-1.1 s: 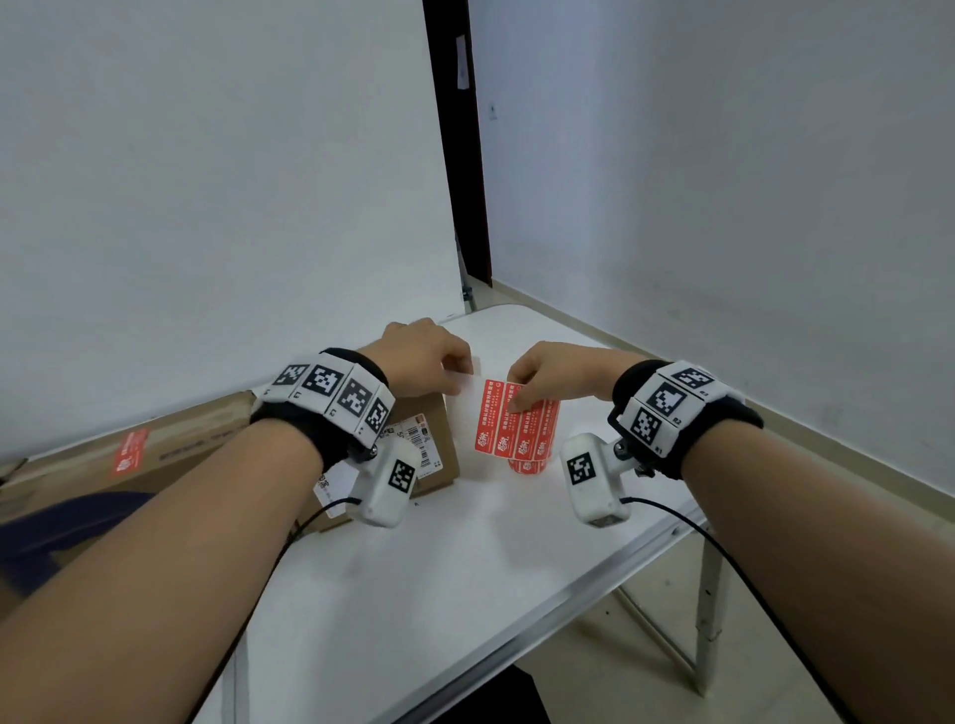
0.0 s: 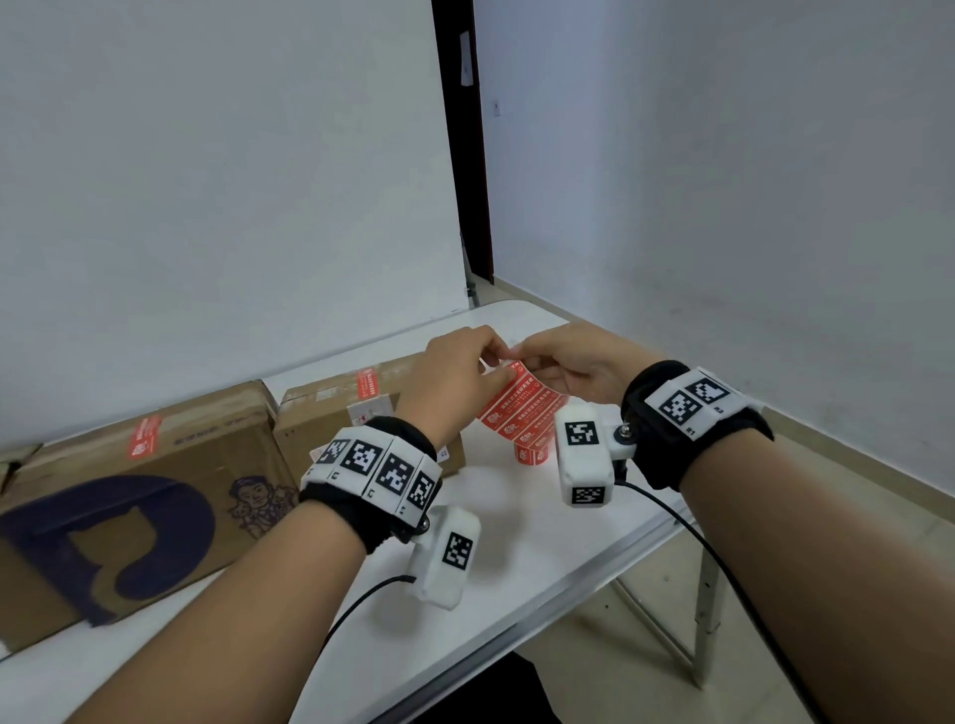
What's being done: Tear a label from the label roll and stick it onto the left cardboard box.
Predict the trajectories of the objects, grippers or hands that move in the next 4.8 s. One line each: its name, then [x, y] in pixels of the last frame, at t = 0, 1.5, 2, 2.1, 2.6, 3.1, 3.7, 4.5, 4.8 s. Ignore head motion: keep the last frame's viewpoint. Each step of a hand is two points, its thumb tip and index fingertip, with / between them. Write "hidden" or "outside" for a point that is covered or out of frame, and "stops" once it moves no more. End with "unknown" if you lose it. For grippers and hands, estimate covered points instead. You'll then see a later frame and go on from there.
red label roll: [531, 421] [521, 417] [488, 454] [488, 454] [488, 454] hidden hidden hidden hidden
single red label: [501, 390] [479, 368] [412, 347] [396, 348] [276, 354] [92, 374] outside outside outside
left hand: [515, 362]/[509, 355] [470, 358]/[467, 353] [399, 321]/[400, 322] [382, 320]/[384, 321] [251, 320]/[261, 324] [36, 363]/[55, 331] outside outside outside
right hand: [511, 354]/[504, 363] [526, 353]/[509, 358] [456, 346]/[457, 353] [430, 320]/[431, 327] [271, 317]/[283, 324] [90, 338]/[116, 348] outside outside outside

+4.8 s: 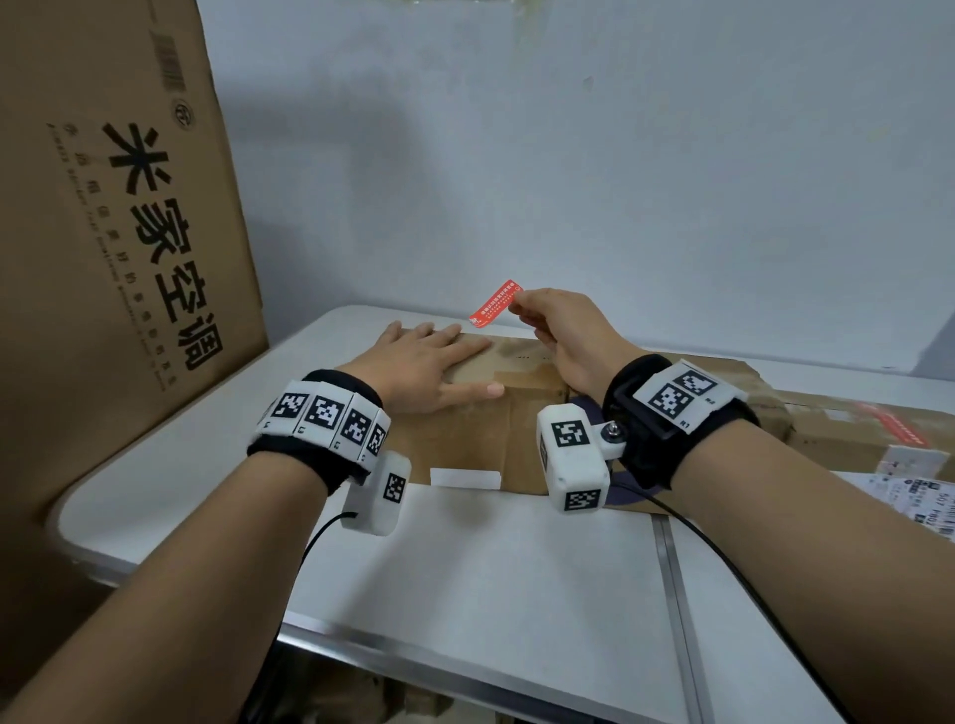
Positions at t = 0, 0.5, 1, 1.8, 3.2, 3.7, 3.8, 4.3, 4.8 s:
single red label: [495, 303] [491, 315] [486, 334] [488, 337] [482, 347] [485, 353] [484, 352] [486, 357] [493, 352]
left hand: [497, 388]/[489, 339] [506, 388]/[475, 333] [509, 389]/[476, 340] [478, 367]/[475, 353] [478, 367]/[483, 362] [478, 368]/[483, 364] [478, 368]/[483, 364] [480, 368]/[483, 364] [487, 366]/[499, 355]
right hand: [514, 296]/[506, 301] [509, 303]/[500, 307] [500, 325]/[491, 330] [499, 325]/[491, 329] [486, 349]/[488, 345] [487, 340]/[506, 346] [506, 331]/[504, 334] [496, 348]/[470, 345] [501, 350]/[490, 348]

